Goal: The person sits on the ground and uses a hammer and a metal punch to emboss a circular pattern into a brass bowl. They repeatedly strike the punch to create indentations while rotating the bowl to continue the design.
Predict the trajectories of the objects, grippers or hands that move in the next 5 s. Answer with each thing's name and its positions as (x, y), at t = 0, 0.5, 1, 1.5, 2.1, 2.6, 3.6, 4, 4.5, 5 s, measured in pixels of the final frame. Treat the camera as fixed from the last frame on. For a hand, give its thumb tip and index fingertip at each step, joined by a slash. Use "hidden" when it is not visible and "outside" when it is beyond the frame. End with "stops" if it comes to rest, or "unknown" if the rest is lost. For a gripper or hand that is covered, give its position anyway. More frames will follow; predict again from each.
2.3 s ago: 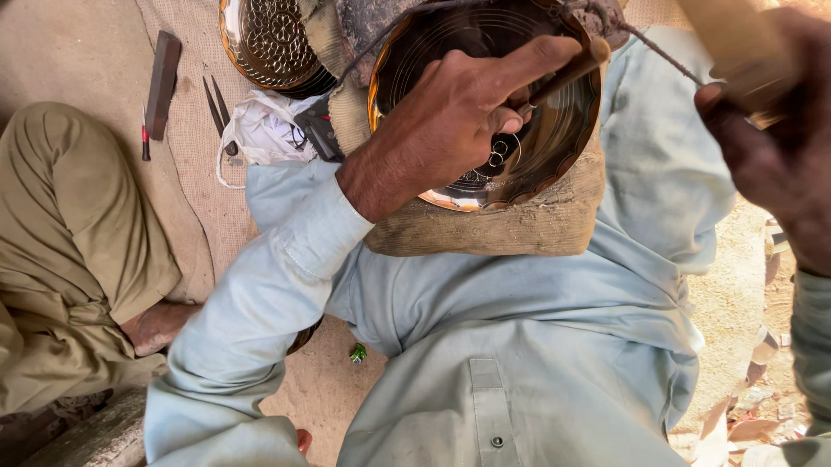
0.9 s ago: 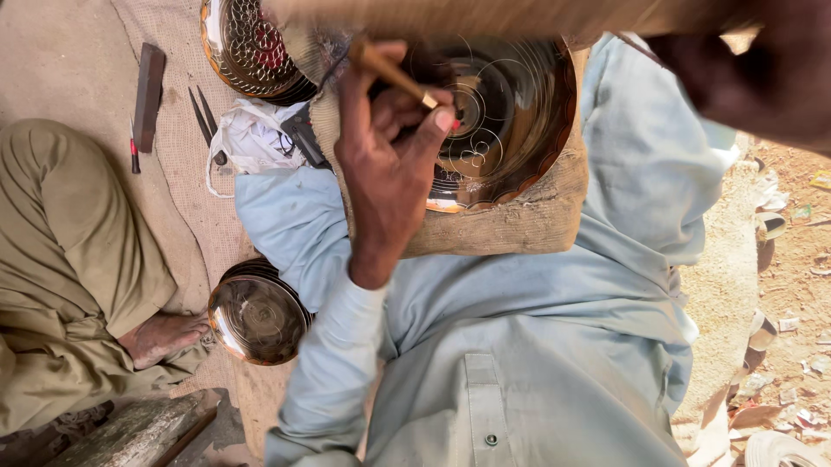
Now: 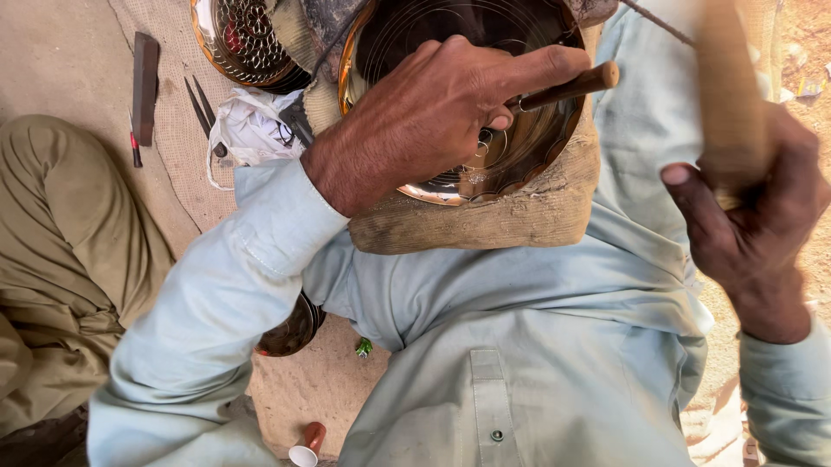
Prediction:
wooden mallet stick: (730, 97) (757, 83) (563, 14) (450, 41) outside (668, 52) outside outside (635, 28) (725, 158)
wooden-handled metal punch: (561, 90) (532, 84) (459, 78) (411, 106) (460, 78) (514, 81) (396, 108) (414, 86) (482, 80) (540, 129)
left hand: (504, 112)/(590, 42) (486, 116)/(540, 43) (467, 103)/(444, 44) (449, 117)/(398, 85) (472, 107)/(449, 50) (491, 109)/(518, 38) (439, 120)/(381, 87) (449, 114)/(399, 63) (466, 116)/(465, 39) (480, 128)/(552, 83)
right hand: (671, 175)/(735, 136) (665, 147)/(719, 97) (636, 51)/outside (632, 46)/outside (641, 50)/(673, 1) (686, 123)/(733, 85) (636, 13)/outside (645, 10)/outside (691, 85)/(724, 32) (660, 166)/(727, 129)

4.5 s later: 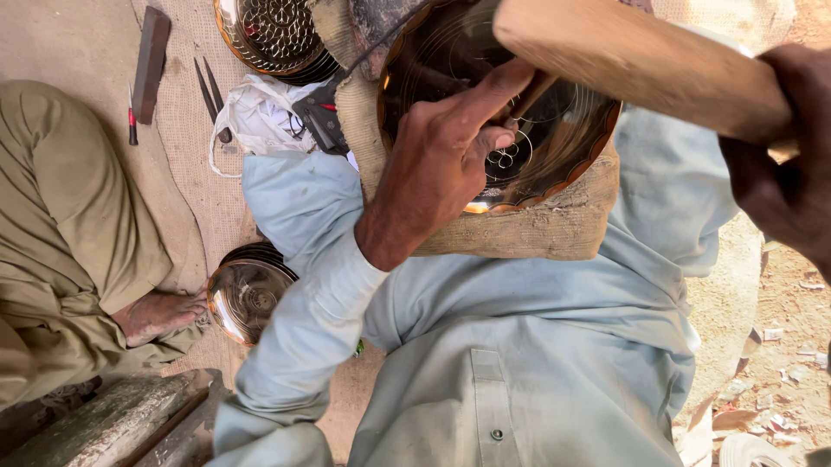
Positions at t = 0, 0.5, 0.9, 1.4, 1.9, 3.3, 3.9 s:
wooden mallet stick: (662, 67) (730, 198) (713, 51) (509, 24) (452, 68) (673, 83) (664, 211)
wooden-handled metal punch: (530, 99) (579, 152) (483, 77) (452, 89) (412, 129) (499, 99) (534, 164)
left hand: (504, 130)/(525, 58) (519, 143)/(598, 110) (490, 118)/(477, 43) (467, 116)/(429, 57) (447, 127)/(399, 126) (483, 129)/(497, 53) (502, 170)/(576, 135)
right hand: (707, 127)/(743, 84) (669, 198)/(735, 171) (697, 119)/(747, 78) (647, 34)/outside (622, 28)/outside (695, 115)/(736, 63) (636, 240)/(682, 212)

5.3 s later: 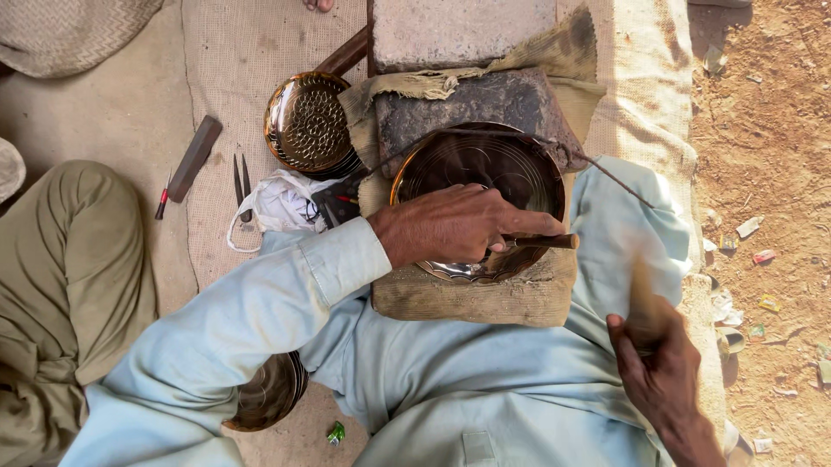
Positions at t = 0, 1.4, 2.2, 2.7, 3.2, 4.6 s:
wooden mallet stick: (643, 298) (523, 155) (629, 291) (626, 305) (632, 268) (543, 145)
wooden-handled metal punch: (539, 241) (454, 218) (541, 239) (549, 250) (535, 236) (461, 214)
left hand: (502, 245)/(570, 224) (470, 231)/(440, 192) (517, 250)/(572, 216) (510, 258)/(575, 236) (505, 245)/(557, 212) (481, 235)/(454, 194)
right hand: (614, 321)/(650, 305) (632, 157)/(593, 109) (626, 333)/(666, 294) (616, 347)/(652, 315) (646, 303)/(675, 273) (658, 190)/(642, 138)

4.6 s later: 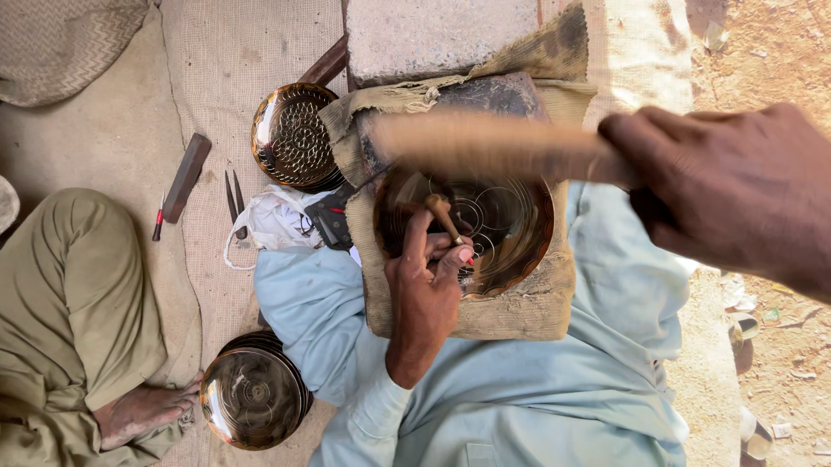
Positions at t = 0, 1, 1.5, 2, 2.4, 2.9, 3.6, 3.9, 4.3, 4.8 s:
wooden mallet stick: (526, 149) (643, 278) (625, 251) (567, 183) (502, 167) (511, 169) (662, 267) (643, 273) (737, 238) (568, 179)
wooden-handled metal punch: (448, 224) (535, 249) (530, 247) (458, 220) (432, 242) (453, 236) (536, 250) (548, 249) (545, 245) (489, 220)
left hand: (469, 245)/(439, 204) (511, 273)/(560, 229) (511, 269)/(556, 225) (467, 242)/(454, 205) (466, 251)/(426, 229) (474, 253)/(443, 216) (511, 272)/(554, 225) (514, 265)/(573, 229) (504, 259)/(563, 227) (484, 242)/(486, 194)
right hand: (645, 190)/(627, 137) (637, 315)/(667, 286) (654, 286)/(683, 255) (645, 203)/(633, 157) (585, 154)/(569, 111) (615, 162)/(593, 127) (666, 291)/(691, 263) (653, 306)/(686, 284) (664, 271)/(691, 245) (650, 203)/(647, 150)

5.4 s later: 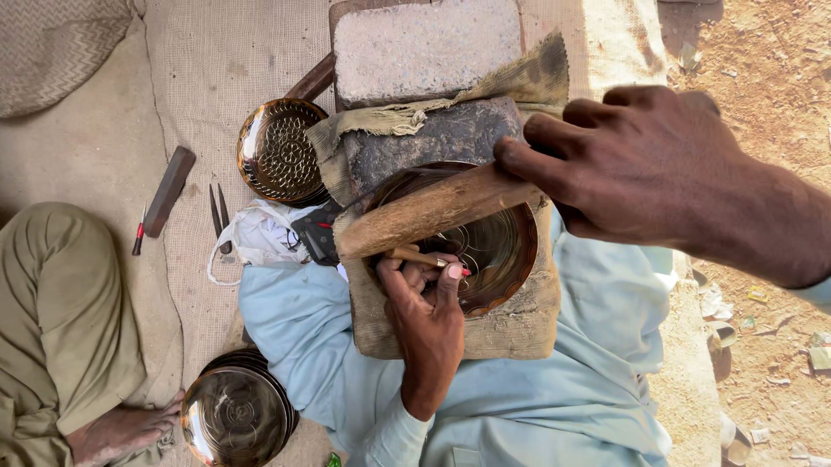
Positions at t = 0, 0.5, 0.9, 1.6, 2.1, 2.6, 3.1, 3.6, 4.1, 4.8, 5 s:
wooden mallet stick: (461, 201) (485, 206) (559, 206) (622, 280) (614, 259) (578, 153) (412, 168) (423, 204) (519, 156) (661, 284) (619, 273)
wooden-handled metal punch: (426, 258) (452, 254) (481, 237) (528, 259) (519, 257) (469, 225) (421, 248) (427, 247) (454, 224) (533, 272) (534, 272)
left hand: (458, 263)/(421, 248) (468, 264)/(441, 231) (480, 261)/(479, 215) (495, 272)/(552, 245) (496, 264)/(542, 242) (469, 251)/(470, 207) (454, 255)/(427, 243) (457, 253)/(428, 233) (470, 252)/(459, 217) (480, 264)/(560, 260) (483, 261)/(561, 261)
right hand: (554, 194)/(518, 149) (584, 198)/(546, 154) (642, 238)/(635, 196) (627, 317)/(657, 294) (636, 277)/(664, 248) (631, 217)/(625, 157) (531, 179)/(494, 116) (516, 195)/(472, 140) (622, 205)/(593, 154) (621, 292)/(648, 276) (619, 286)/(646, 272)

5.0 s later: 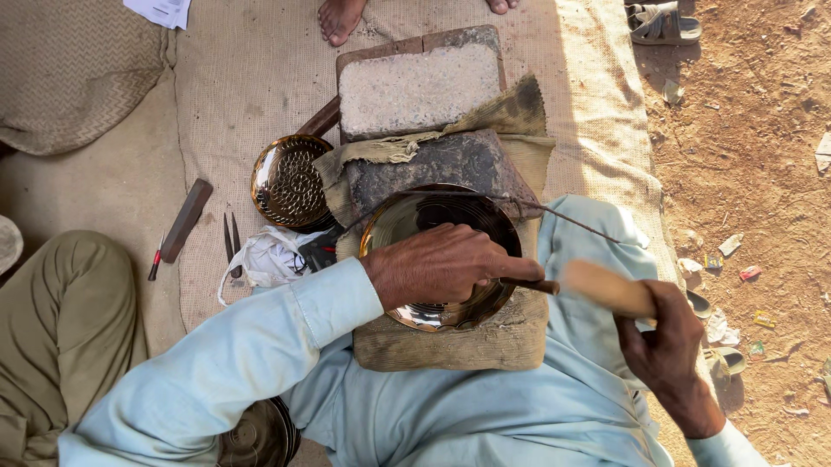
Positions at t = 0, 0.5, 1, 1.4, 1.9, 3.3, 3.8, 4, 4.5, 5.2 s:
wooden mallet stick: (614, 291) (592, 184) (444, 213) (388, 226) (522, 219) (668, 235) (516, 191) (459, 182) (413, 190) (565, 253)
wooden-handled metal punch: (526, 283) (483, 236) (418, 259) (414, 265) (466, 244) (498, 243) (461, 232) (428, 236) (415, 247) (480, 257)
left hand: (478, 274)/(550, 272) (463, 265)/(487, 216) (445, 264)/(421, 251) (444, 269)/(416, 259) (465, 260)/(465, 220) (468, 258)/(508, 224) (460, 252)/(461, 215) (450, 253)/(430, 225) (444, 258)/(409, 232) (462, 267)/(503, 232)
right hand: (615, 304)/(640, 290) (604, 238)/(610, 201) (517, 200)/(493, 167) (493, 216)/(475, 178) (558, 260)/(573, 212) (614, 292)/(637, 263) (587, 216)/(582, 169) (555, 192)/(544, 153) (528, 208)/(508, 155) (607, 271)/(620, 236)

